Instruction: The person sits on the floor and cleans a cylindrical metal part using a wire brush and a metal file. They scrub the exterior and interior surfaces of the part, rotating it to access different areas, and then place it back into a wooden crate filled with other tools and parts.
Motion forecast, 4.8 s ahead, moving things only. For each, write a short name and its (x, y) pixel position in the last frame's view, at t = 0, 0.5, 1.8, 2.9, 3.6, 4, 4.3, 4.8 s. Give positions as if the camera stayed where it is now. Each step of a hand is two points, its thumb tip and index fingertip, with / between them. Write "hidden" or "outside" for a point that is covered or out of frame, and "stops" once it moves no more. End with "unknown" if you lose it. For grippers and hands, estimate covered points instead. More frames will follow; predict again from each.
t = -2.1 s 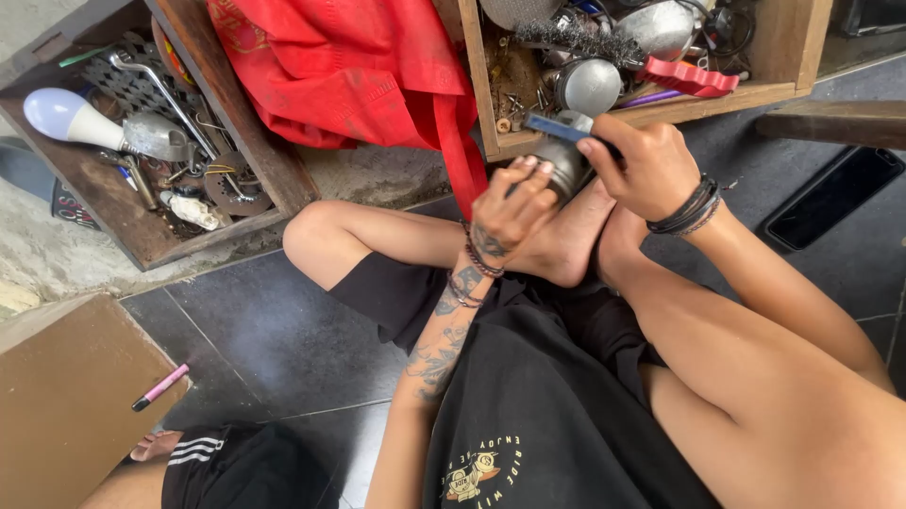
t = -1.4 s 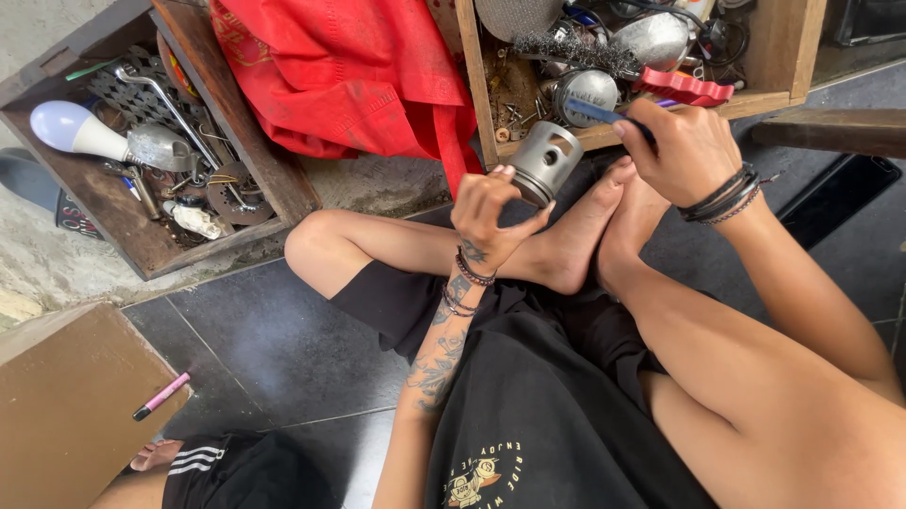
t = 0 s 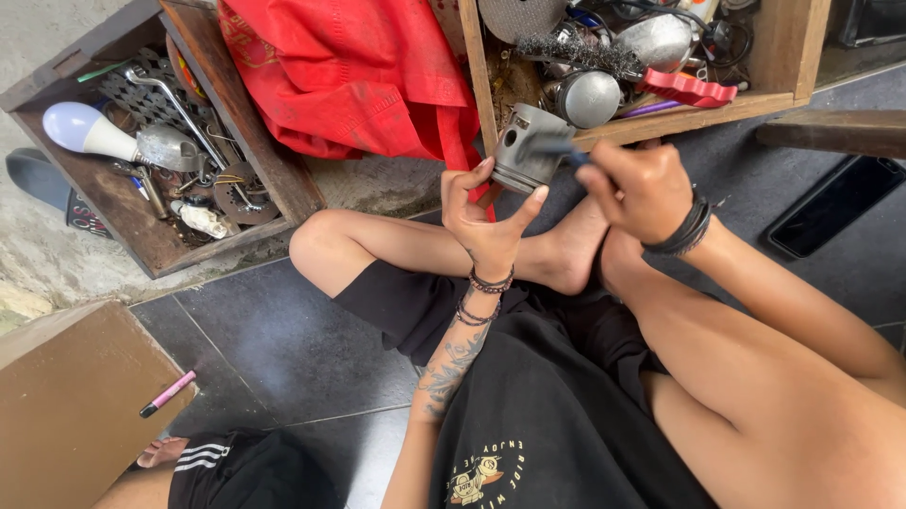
cylindrical metal piston: (531, 148) (524, 140) (523, 156) (516, 152) (517, 154) (518, 162) (524, 175) (524, 167)
small blue brush: (569, 150) (558, 170) (577, 158) (563, 183) (560, 183) (574, 166) (583, 173) (566, 209)
left hand: (546, 187)/(492, 159) (482, 161)/(505, 167) (475, 169)/(526, 166) (478, 172)/(500, 163) (504, 187)/(485, 173) (488, 190)/(481, 181) (483, 199)/(486, 186) (471, 180)/(507, 165)
right hand: (584, 171)/(608, 181) (574, 187)/(593, 194) (590, 176)/(607, 189) (579, 194)/(599, 206) (576, 199)/(597, 208) (594, 174)/(604, 190) (612, 167)/(607, 182) (585, 210)/(585, 209)

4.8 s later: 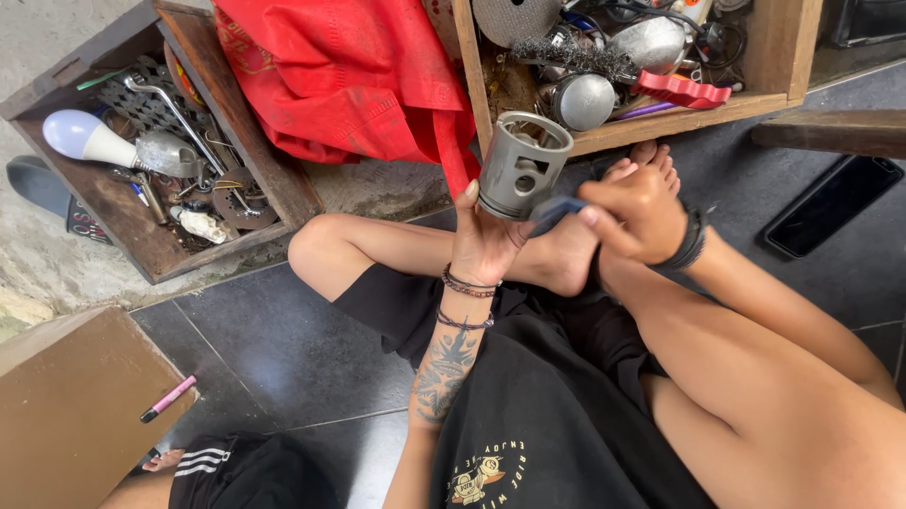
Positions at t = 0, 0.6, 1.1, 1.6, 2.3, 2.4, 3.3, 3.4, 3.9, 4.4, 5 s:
cylindrical metal piston: (522, 167) (523, 150) (514, 141) (532, 144) (516, 140) (517, 139) (502, 145) (502, 150) (519, 155) (504, 159) (521, 159)
small blue brush: (563, 209) (557, 195) (608, 161) (594, 181) (596, 181) (591, 182) (642, 107) (652, 107) (574, 171) (549, 169) (565, 153)
left hand: (469, 180)/(505, 165) (501, 183)/(489, 185) (477, 165)/(484, 174) (492, 167)/(503, 172) (476, 168)/(486, 162) (487, 173)/(485, 172) (491, 188)/(458, 159) (496, 194)/(461, 167) (525, 194)/(474, 161) (517, 191)/(496, 185) (537, 178)/(527, 124)
right hand: (583, 210)/(583, 209) (577, 205)/(568, 204) (614, 172)/(617, 161) (603, 179)/(600, 174) (594, 184)/(598, 174) (589, 186)/(593, 175) (654, 118)/(656, 111) (664, 117)/(669, 118) (589, 165)/(590, 161) (583, 160)/(582, 160) (599, 157)/(591, 164)

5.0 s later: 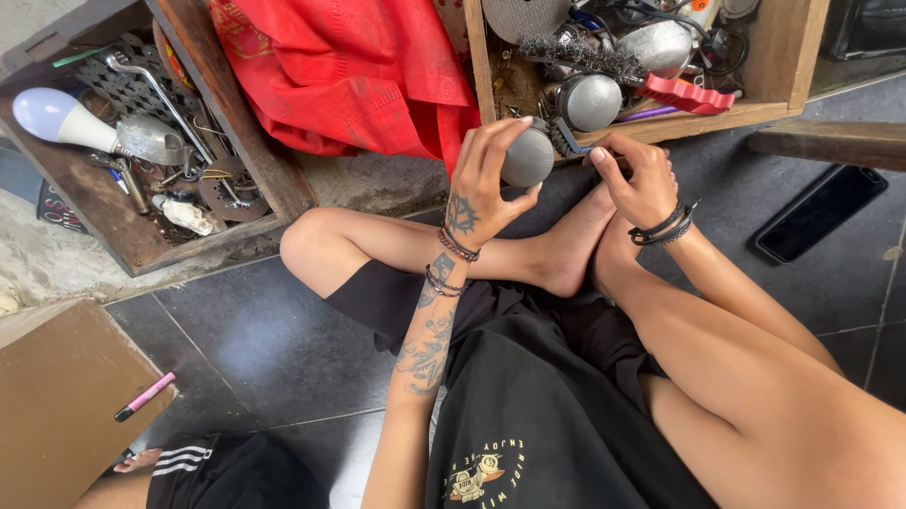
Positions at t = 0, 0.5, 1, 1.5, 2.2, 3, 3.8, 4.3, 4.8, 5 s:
small blue brush: (579, 146) (598, 147) (743, 20) (729, 48) stops
red-handled wire brush: (630, 75) (630, 75) (630, 75) (630, 75) (635, 71) (641, 61) (668, 52) (671, 75) (569, 130) (533, 120)
left hand: (538, 173)/(532, 116) (545, 166)/(525, 109) (548, 175)/(510, 114) (555, 178)/(512, 119) (546, 177)/(503, 137) (478, 182)/(467, 144) (501, 181)/(473, 145) (540, 174)/(502, 132) (543, 162)/(496, 120) (539, 169)/(497, 122)
right hand: (599, 154)/(590, 160) (622, 154)/(618, 153) (744, 36)/outside (675, 85)/(676, 68) (658, 94)/(670, 76) (671, 86)/(687, 71) (649, 104)/(710, 68) (681, 93)/(679, 97) (634, 160)/(614, 132) (580, 130)/(590, 126)

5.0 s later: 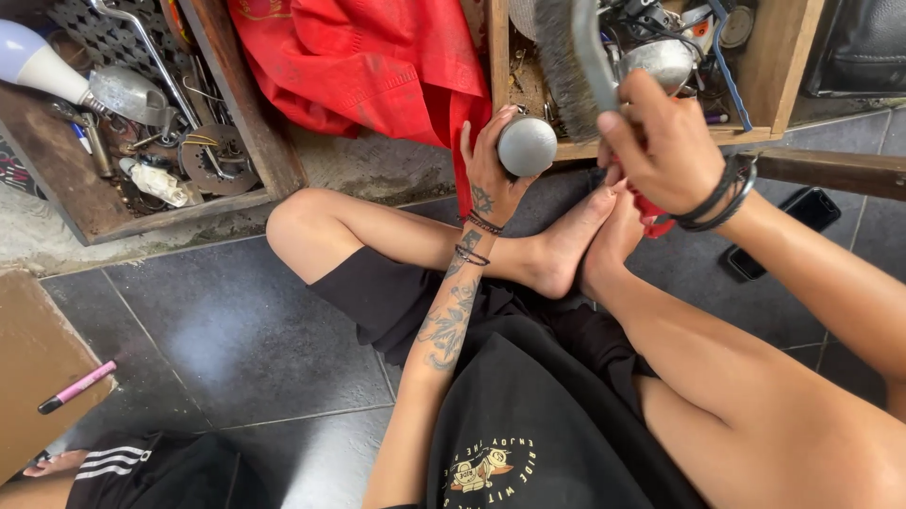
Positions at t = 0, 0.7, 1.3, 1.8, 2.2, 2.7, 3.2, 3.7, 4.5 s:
red-handled wire brush: (602, 88) (562, 141) (513, 103) (492, 94) (537, 115) (532, 92) (497, 88) (530, 115) (494, 134)
right hand: (608, 122)/(619, 118) (577, 179)/(595, 173) (541, 141)/(552, 128) (521, 124)/(533, 110) (571, 140)/(577, 118) (562, 128)/(575, 114) (531, 120)/(544, 108) (560, 145)/(572, 133) (538, 161)/(543, 149)

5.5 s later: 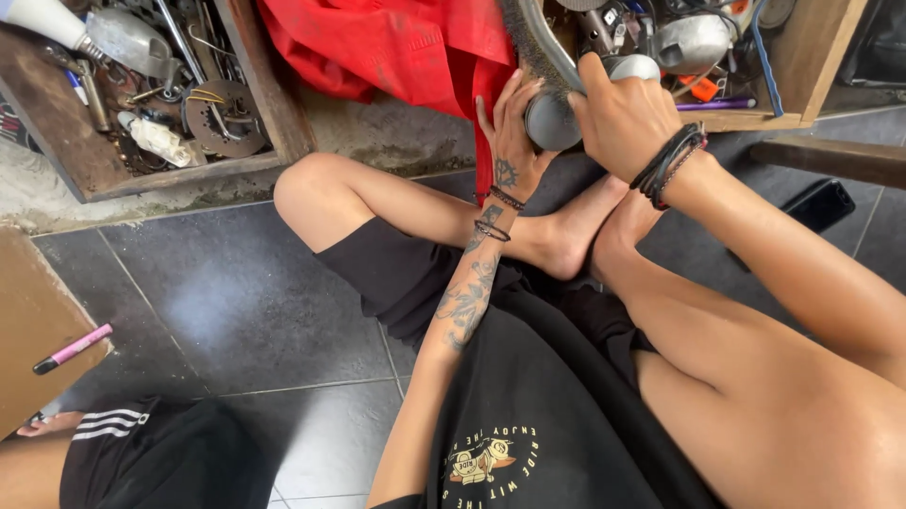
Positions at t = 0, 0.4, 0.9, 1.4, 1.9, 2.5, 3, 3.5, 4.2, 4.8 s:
red-handled wire brush: (556, 57) (531, 47) (534, 48) (562, 93) (566, 125) (556, 100) (540, 59) (538, 55) (569, 108) (576, 73)
right hand: (579, 96)/(596, 71) (562, 86)/(577, 69) (568, 84)/(584, 73) (594, 128)/(611, 119) (607, 156)/(616, 134) (591, 130)/(607, 114) (577, 98)/(594, 86) (571, 97)/(586, 76) (595, 144)/(609, 123) (599, 111)/(614, 90)

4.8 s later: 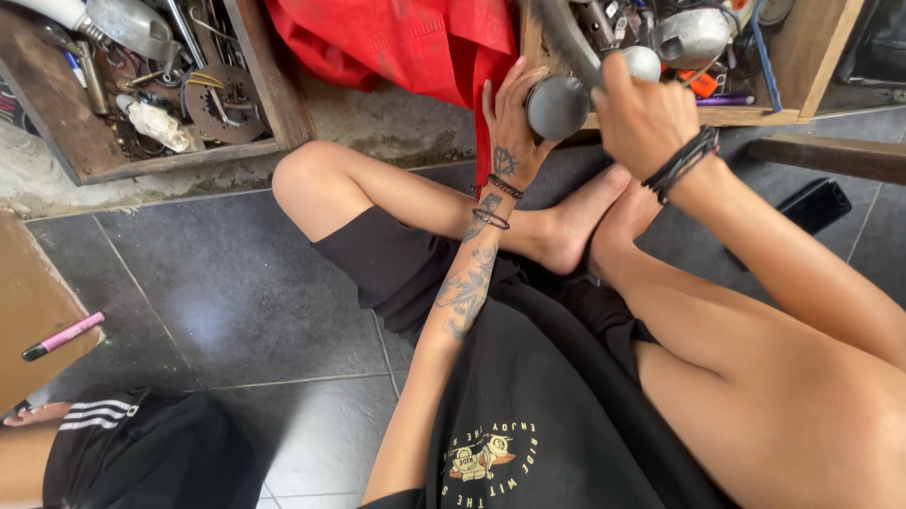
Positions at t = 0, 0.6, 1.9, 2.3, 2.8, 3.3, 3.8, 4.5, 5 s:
red-handled wire brush: (580, 54) (545, 61) (577, 38) (578, 55) (565, 52) (534, 31) (535, 27) (571, 105) (555, 118)
right hand: (603, 93)/(619, 70) (577, 99)/(588, 69) (599, 74)/(615, 44) (603, 103)/(622, 69) (596, 91)/(610, 74) (569, 62)/(586, 49) (570, 61)/(588, 45) (605, 135)/(617, 123) (591, 137)/(603, 131)

